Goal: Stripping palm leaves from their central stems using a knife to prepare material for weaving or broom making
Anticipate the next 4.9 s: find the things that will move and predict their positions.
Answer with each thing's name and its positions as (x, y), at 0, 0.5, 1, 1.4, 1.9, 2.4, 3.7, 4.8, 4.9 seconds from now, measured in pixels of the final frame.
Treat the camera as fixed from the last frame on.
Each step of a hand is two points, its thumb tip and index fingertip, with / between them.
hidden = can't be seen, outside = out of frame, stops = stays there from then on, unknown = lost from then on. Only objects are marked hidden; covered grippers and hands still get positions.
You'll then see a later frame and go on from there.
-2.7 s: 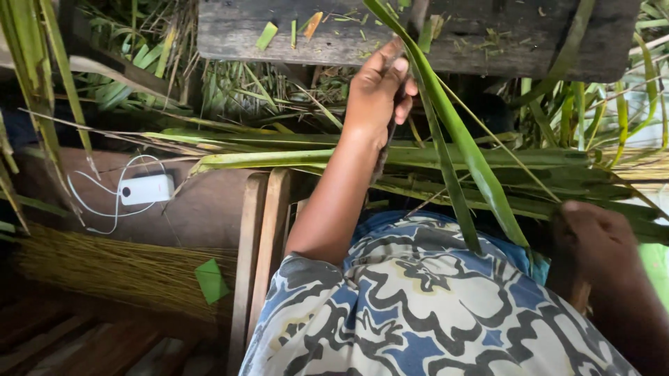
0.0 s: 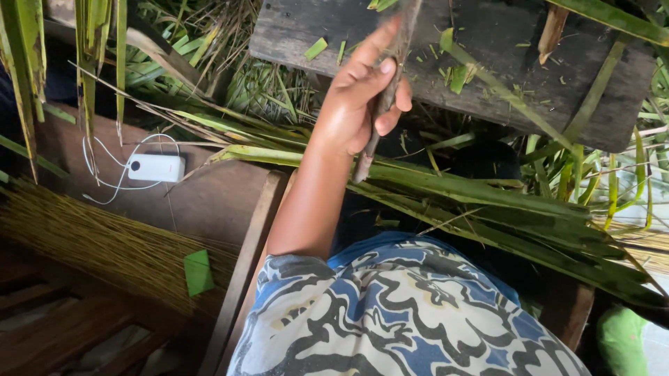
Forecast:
knife with long metal blade: (393, 73) (403, 78) (488, 144) (494, 178) (464, 156) (497, 195) (384, 121) (478, 172) (459, 150)
thin palm leaf midrib: hidden hidden (454, 114) (447, 134) (474, 118) (459, 127) (527, 113) (473, 139) (467, 143)
left hand: (389, 66)/(398, 27) (401, 76)/(408, 61) (463, 157)/(484, 132) (476, 187)/(497, 162) (455, 172)/(471, 137) (472, 204)/(497, 171) (386, 130)/(388, 87) (460, 184)/(482, 148) (441, 166)/(460, 129)

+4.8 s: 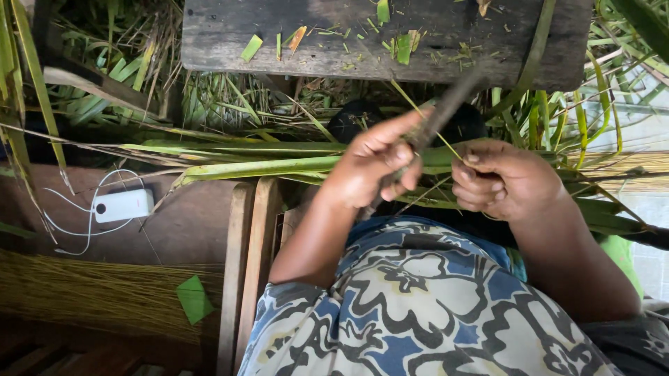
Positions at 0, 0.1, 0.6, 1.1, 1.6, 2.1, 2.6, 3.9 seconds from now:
knife with long metal blade: (423, 138) (399, 120) (305, 111) (431, 133) (445, 150) (389, 116) (450, 154) (429, 125)
thin palm leaf midrib: (411, 104) (406, 111) (490, 62) (388, 98) (362, 72) (389, 90) (362, 79) (371, 72)
left hand: (407, 154)/(422, 112) (384, 140)/(395, 97) (317, 118)/(300, 57) (420, 149)/(432, 104) (437, 164)/(444, 119) (386, 131)/(387, 88) (436, 168)/(451, 124) (421, 141)/(430, 106)
right hand: (467, 162)/(482, 180) (470, 166)/(489, 185) (513, 145)/(510, 155) (457, 153)/(445, 145) (459, 145)/(452, 147) (463, 152)/(456, 148) (456, 144)/(450, 143) (480, 139)/(477, 130)

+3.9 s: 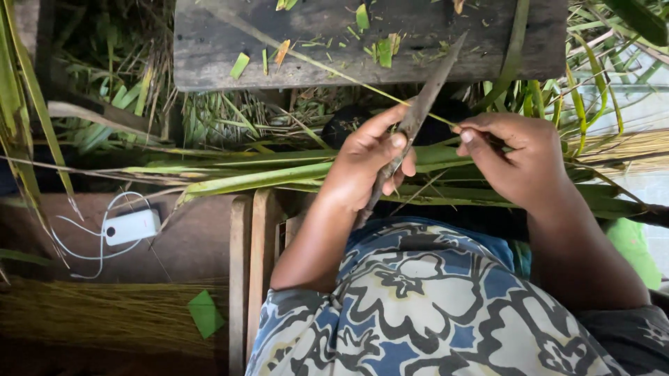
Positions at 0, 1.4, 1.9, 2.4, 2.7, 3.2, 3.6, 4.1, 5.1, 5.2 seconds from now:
knife with long metal blade: (412, 125) (439, 150) (438, 148) (435, 151) (437, 149) (406, 117) (439, 147) (369, 117) (425, 144) (419, 143)
thin palm leaf midrib: (350, 79) (321, 55) (336, 63) (356, 78) (368, 76) (353, 47) (344, 54) (326, 78) (335, 60) (329, 62)
left hand: (405, 141)/(412, 107) (429, 164)/(438, 122) (426, 164)/(433, 122) (422, 165)/(431, 123) (422, 167)/(433, 125) (395, 132)/(394, 89) (424, 159)/(437, 110) (360, 142)/(358, 98) (410, 158)/(431, 118) (404, 157)/(424, 116)
right hand: (462, 135)/(459, 126) (460, 132)/(458, 135) (456, 133)/(456, 137) (459, 135)/(458, 132) (463, 136)/(462, 137) (458, 139)/(452, 132) (450, 131)/(448, 139) (462, 146)/(456, 139) (459, 148)/(451, 134) (457, 147)/(450, 134)

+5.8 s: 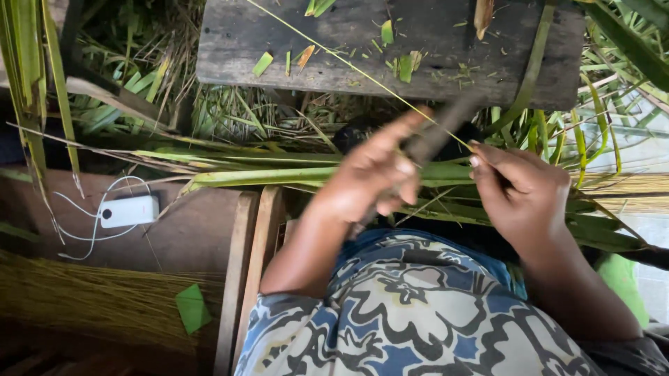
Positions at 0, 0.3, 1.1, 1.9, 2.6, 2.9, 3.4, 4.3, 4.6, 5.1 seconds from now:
knife with long metal blade: (420, 154) (446, 160) (390, 119) (387, 115) (473, 164) (470, 165) (476, 174) (444, 157) (446, 157) (450, 166)
thin palm leaf midrib: (361, 71) (373, 71) (394, 80) (384, 84) (409, 55) (421, 59) (419, 71) (397, 39) (368, 14) (393, 48)
left hand: (409, 165)/(420, 111) (434, 170)/(453, 130) (388, 135)/(395, 87) (383, 130)/(385, 85) (461, 173)/(485, 138) (457, 173)/(481, 144) (464, 184)/(487, 154) (435, 168)/(450, 137) (436, 170)/(452, 138) (443, 175)/(459, 141)
right hand: (476, 159)/(476, 144) (478, 159)/(479, 146) (494, 172)/(496, 158) (494, 176)/(494, 163) (492, 160)/(485, 163) (489, 173)/(478, 181) (488, 170)/(481, 181) (459, 177)/(459, 169) (458, 170)/(460, 154) (464, 170)/(464, 164)

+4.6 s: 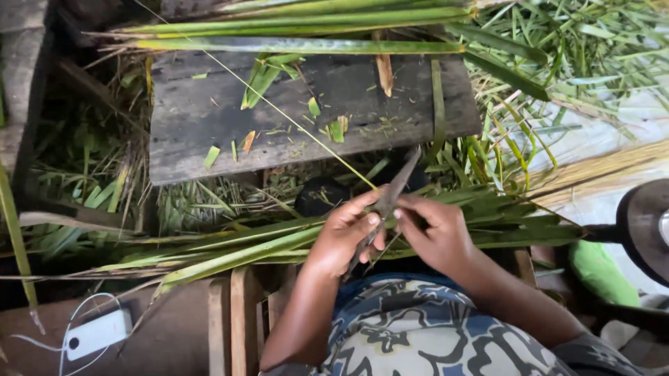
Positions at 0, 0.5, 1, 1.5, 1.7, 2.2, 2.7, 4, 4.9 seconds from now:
knife with long metal blade: (384, 207) (389, 213) (382, 220) (338, 203) (299, 186) (341, 195) (406, 213) (417, 215) (422, 214)
thin palm leaf midrib: (282, 113) (310, 132) (313, 158) (300, 165) (275, 166) (389, 98) (344, 119) (320, 114) (321, 109)
left hand: (378, 220)/(383, 189) (385, 223)/(389, 191) (376, 233)/(379, 199) (334, 221)/(335, 185) (293, 210)/(294, 171) (341, 195)/(335, 166) (399, 222)/(399, 186) (413, 222)/(418, 192) (416, 224)/(424, 191)
right hand: (396, 216)/(392, 202) (400, 214)/(399, 210) (398, 217)/(402, 230) (395, 226)/(391, 227) (406, 222)/(407, 234) (439, 176)/(438, 173) (415, 206)/(417, 210) (438, 210)/(431, 204) (437, 207)/(429, 204)

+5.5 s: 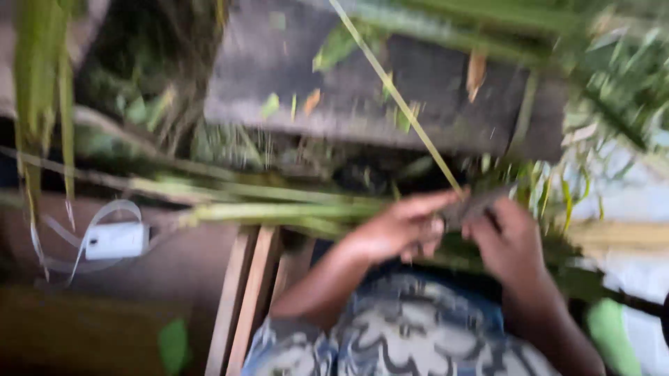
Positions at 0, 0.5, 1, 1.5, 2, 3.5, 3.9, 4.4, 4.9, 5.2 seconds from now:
knife with long metal blade: (447, 217) (437, 223) (373, 163) (433, 215) (464, 231) (452, 183) (421, 127) (324, 100) (397, 144) (423, 156)
thin palm leaf midrib: (397, 99) (379, 133) (377, 142) (459, 140) (415, 154) (389, 100) (400, 61) (388, 74) (433, 43) (373, 64)
left hand: (442, 225)/(459, 192) (423, 229)/(439, 196) (367, 183)/(371, 142) (418, 229)/(429, 181) (449, 241)/(468, 201) (434, 189)/(457, 155) (413, 133)/(426, 100) (328, 88)/(318, 55) (395, 149)/(402, 115) (412, 167)/(428, 126)
right hand: (471, 213)/(470, 223) (453, 222)/(455, 220) (488, 229)/(487, 222) (486, 217)/(481, 217) (474, 229)/(472, 228) (466, 178)/(458, 182) (465, 152)/(463, 151) (519, 140)/(514, 135) (481, 140)/(474, 134) (447, 153)/(442, 158)

